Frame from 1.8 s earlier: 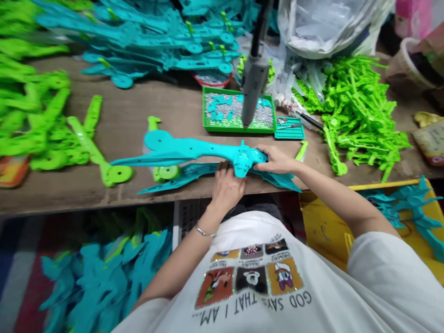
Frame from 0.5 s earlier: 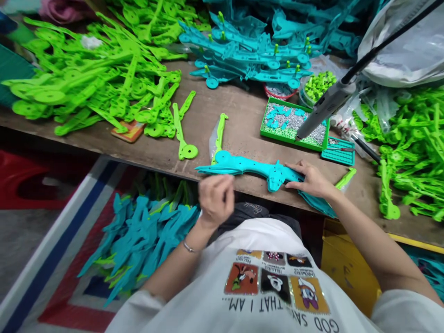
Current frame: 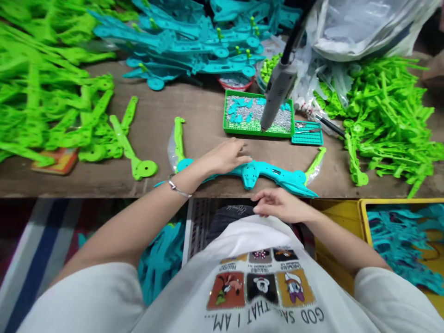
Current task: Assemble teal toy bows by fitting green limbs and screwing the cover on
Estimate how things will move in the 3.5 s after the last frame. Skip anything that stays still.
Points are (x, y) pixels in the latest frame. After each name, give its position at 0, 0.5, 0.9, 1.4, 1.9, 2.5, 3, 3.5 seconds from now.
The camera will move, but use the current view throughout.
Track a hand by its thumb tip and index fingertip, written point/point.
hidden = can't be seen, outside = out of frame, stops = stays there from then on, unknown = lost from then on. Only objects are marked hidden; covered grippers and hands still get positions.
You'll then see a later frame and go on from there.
teal toy bow body (top shell): (250, 172) (250, 168) (251, 169) (255, 157) (250, 151) (244, 149) (235, 151) (235, 152)
left hand: (251, 161)/(249, 149) (258, 169)/(255, 156) (288, 160)/(274, 164) (310, 171)/(287, 173) (310, 161)/(286, 166) (298, 162)/(287, 174) (286, 163)/(284, 167) (287, 165)/(284, 165)
right hand: (253, 210)/(252, 205) (250, 178)/(248, 177) (246, 175)/(245, 176) (264, 181)/(259, 172) (306, 175)/(298, 177) (299, 175)/(289, 177) (298, 174)/(293, 178) (257, 115)/(270, 92)

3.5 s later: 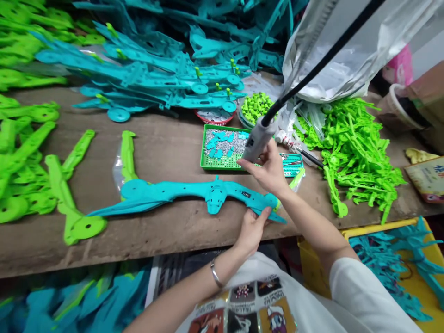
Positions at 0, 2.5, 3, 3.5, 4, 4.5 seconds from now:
teal toy bow body (top shell): (216, 193) (220, 190) (218, 191) (230, 189) (241, 197) (251, 205)
grey hanging electric screwdriver: (258, 141) hidden (278, 149) (245, 147) stops
left hand: (272, 206)/(270, 202) (274, 205)/(270, 202) (233, 215)/(231, 223) (135, 200)/(137, 204) (172, 218)/(172, 210) (181, 231)/(187, 221)

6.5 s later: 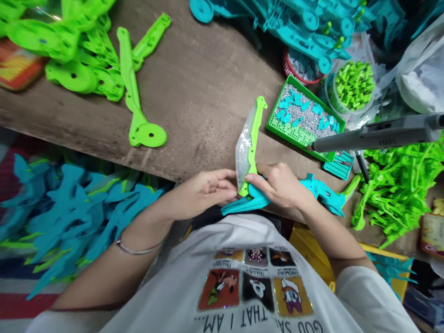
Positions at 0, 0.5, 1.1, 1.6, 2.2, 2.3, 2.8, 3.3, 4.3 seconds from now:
teal toy bow body (top shell): (307, 190) (306, 180) (309, 173) (307, 173) (304, 172) (303, 172) (296, 168) (294, 177) (309, 181)
grey hanging electric screwdriver: (375, 136) (375, 136) (375, 136) (377, 119) (348, 121) (347, 119) (319, 141) (288, 165) (355, 129)
left hand: (239, 195)/(243, 186) (241, 184)/(236, 195) (235, 167)/(234, 171) (234, 165)/(234, 164) (235, 165)/(233, 165) (235, 164)/(233, 165) (237, 164)/(238, 165) (236, 164)/(237, 167) (217, 164)/(208, 158)
right hand: (244, 177)/(258, 184) (241, 157)/(256, 166) (275, 158)/(280, 156) (331, 119)/(345, 105) (322, 106)/(324, 107) (319, 105)/(322, 107) unknown

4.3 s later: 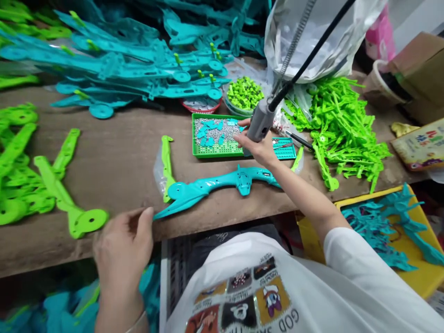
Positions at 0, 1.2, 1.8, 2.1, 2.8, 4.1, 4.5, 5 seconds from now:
teal toy bow body (top shell): (242, 179) (241, 179) (228, 181) (228, 180) (230, 187) stops
grey hanging electric screwdriver: (261, 120) (210, 126) (210, 126) (246, 127) (279, 131) (279, 126) (273, 121) (275, 127)
small teal cover plate: hidden hidden (209, 158) (221, 169) (251, 182) (255, 187) hidden hidden
left hand: (160, 211)/(154, 211) (207, 139)/(205, 140) (211, 161)/(207, 157) (217, 172)/(218, 170) (251, 184)/(254, 177) (253, 187)/(259, 189) (253, 199)/(259, 187) (255, 197)/(259, 186)
right hand: (233, 137)/(239, 127) (262, 186)/(263, 171) (257, 195)/(261, 179) (241, 150)/(255, 120) (263, 145)/(272, 131) (265, 143)/(273, 127) (261, 134)/(266, 123) (245, 123)/(249, 118)

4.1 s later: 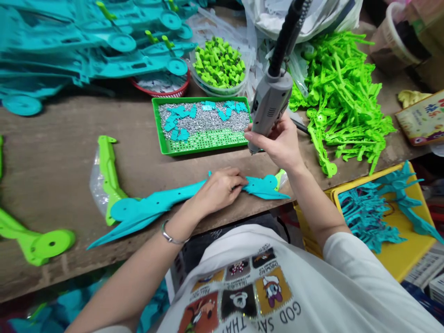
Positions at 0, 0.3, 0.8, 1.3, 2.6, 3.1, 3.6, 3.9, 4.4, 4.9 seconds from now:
grey hanging electric screwdriver: (268, 108) (259, 102) (263, 109) (254, 111) (286, 154) (266, 155) (262, 109) (255, 109) (263, 102) (276, 146)
left hand: (241, 185)/(248, 185) (242, 198)/(248, 184) (244, 195)/(248, 182) (246, 196)/(251, 184) (255, 199)/(254, 185) (253, 196)/(254, 186) stops
right hand: (245, 137)/(257, 113) (238, 125)/(246, 108) (215, 110)/(222, 102) (211, 114)/(218, 108) (238, 170)/(241, 162) (225, 180)/(227, 170) (213, 107)/(218, 105) (209, 107)/(217, 108) (209, 107)/(217, 108) (221, 160)/(224, 149)

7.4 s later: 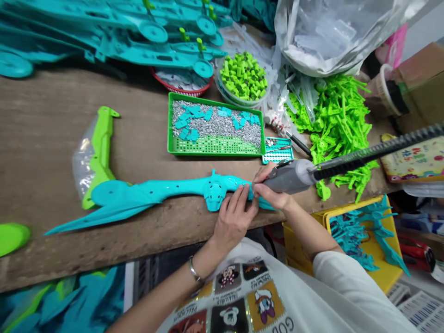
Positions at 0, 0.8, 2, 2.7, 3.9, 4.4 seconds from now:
grey hanging electric screwdriver: (288, 178) (282, 123) (310, 185) (287, 125) (258, 157) (234, 156)
left hand: (249, 207)/(258, 197) (248, 208)/(257, 199) (265, 209)/(271, 195) (242, 217)/(254, 207) (221, 208)/(212, 190) (221, 208)/(212, 190)
right hand: (253, 186)/(256, 182) (252, 123)/(254, 123) (276, 188)/(280, 184) (256, 124)/(258, 128) (212, 169)/(217, 153) (195, 183)/(197, 168)

